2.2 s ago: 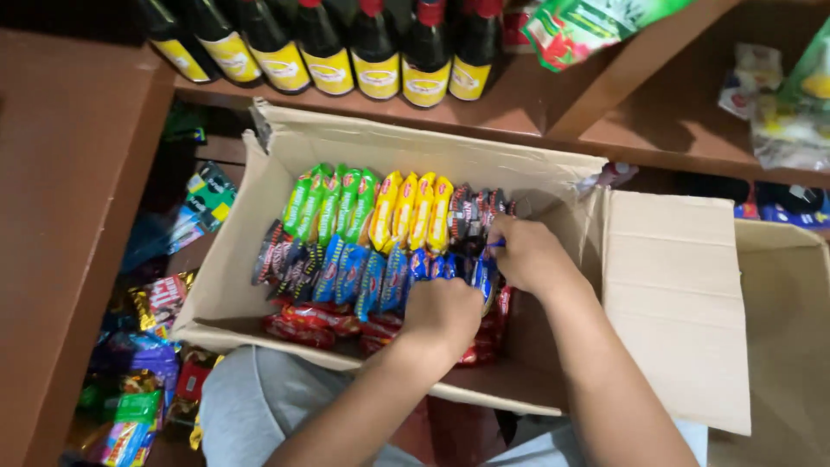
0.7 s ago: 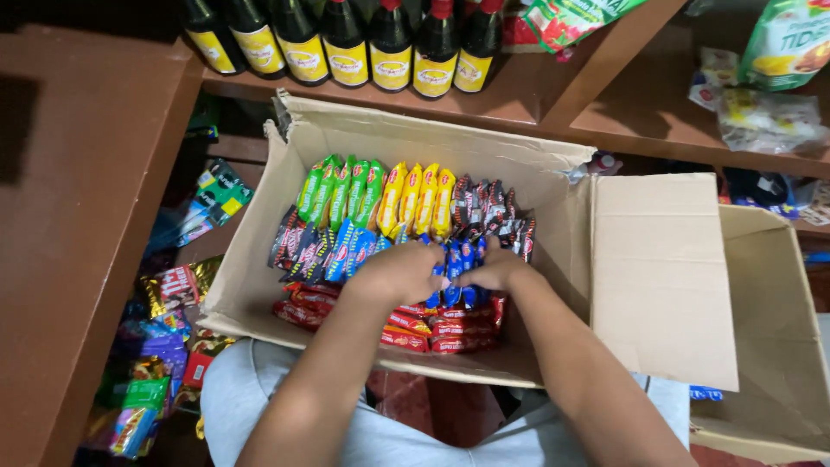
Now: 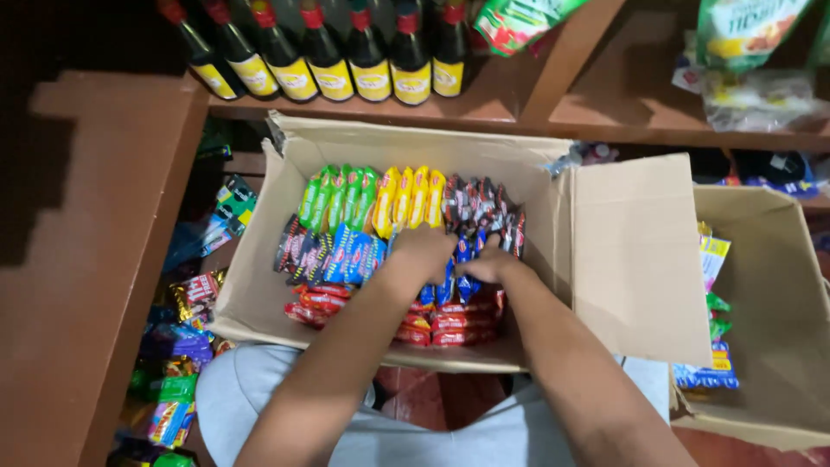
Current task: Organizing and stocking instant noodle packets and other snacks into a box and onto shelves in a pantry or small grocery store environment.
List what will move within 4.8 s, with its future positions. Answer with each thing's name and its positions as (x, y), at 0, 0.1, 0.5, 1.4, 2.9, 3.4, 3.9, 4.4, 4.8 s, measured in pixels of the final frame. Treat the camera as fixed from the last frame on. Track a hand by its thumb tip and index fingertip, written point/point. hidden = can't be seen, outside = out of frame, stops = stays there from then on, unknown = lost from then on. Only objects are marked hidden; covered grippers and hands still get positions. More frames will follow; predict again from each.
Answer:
bunch of dark blue snack packets: (460, 269) (466, 264) (459, 260) (461, 255) (467, 247) (467, 254) (470, 255) (465, 258) (464, 266)
left hand: (441, 273)/(446, 252) (444, 295)/(452, 249) (424, 292)/(450, 243) (447, 314)/(468, 228) (455, 287)/(474, 229) (454, 286)/(474, 227) (449, 261)/(460, 230) (451, 250)/(457, 231) (434, 258)/(424, 243)
right hand: (455, 275)/(497, 242) (455, 271)/(500, 238) (451, 256)/(480, 244) (452, 258)/(463, 230) (483, 227)/(482, 226) (476, 226)/(486, 237) (468, 268)/(481, 253) (477, 270)/(484, 258) (481, 248)/(509, 253)

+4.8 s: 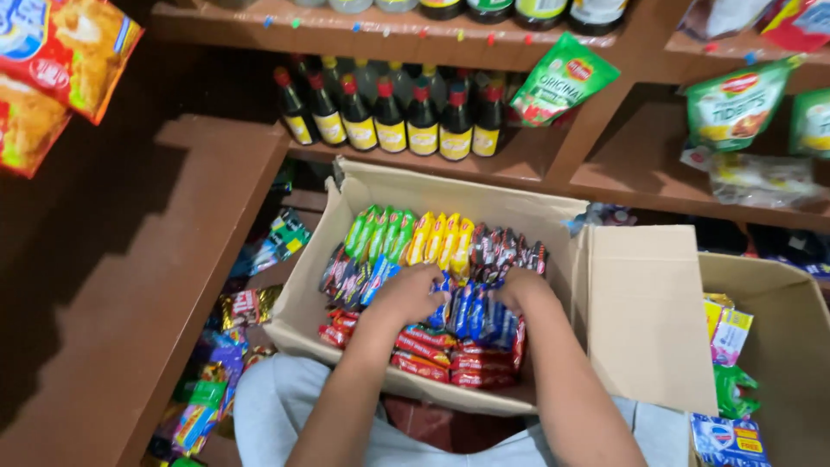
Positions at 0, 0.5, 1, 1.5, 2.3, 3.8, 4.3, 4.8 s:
left hand: (445, 296)/(438, 283) (441, 300)/(434, 289) (444, 302)/(437, 292) (443, 305)/(433, 295) (445, 307)/(446, 299) (445, 322)/(477, 287) stops
right hand: (490, 300)/(515, 308) (474, 291)/(501, 305) (474, 295)/(506, 283) (470, 294)/(484, 302) (464, 300)/(476, 301) (479, 304)/(505, 299) (481, 300)/(505, 299) (484, 303)/(488, 294)

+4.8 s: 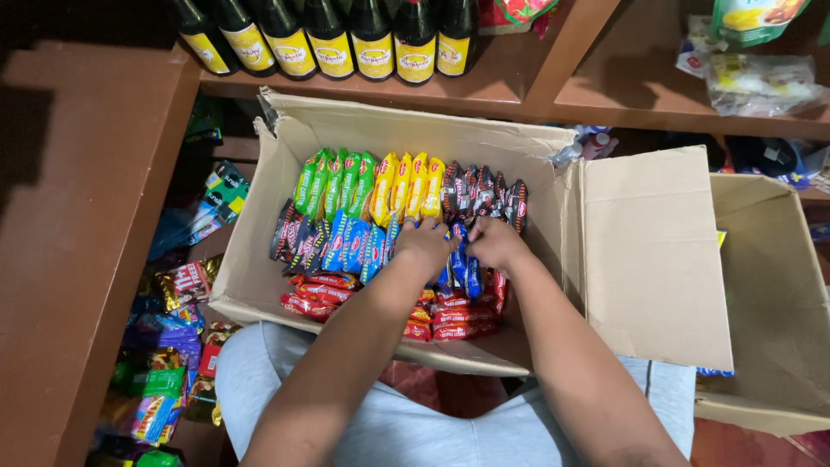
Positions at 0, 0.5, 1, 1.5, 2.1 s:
left hand: (427, 274)/(458, 238) (429, 270)/(458, 238) (433, 273)/(460, 233) (444, 287)/(467, 263) (441, 275)/(466, 260)
right hand: (468, 253)/(472, 243) (462, 252)/(468, 262) (477, 232)/(483, 246) (471, 237)/(486, 243) (473, 232)/(478, 239)

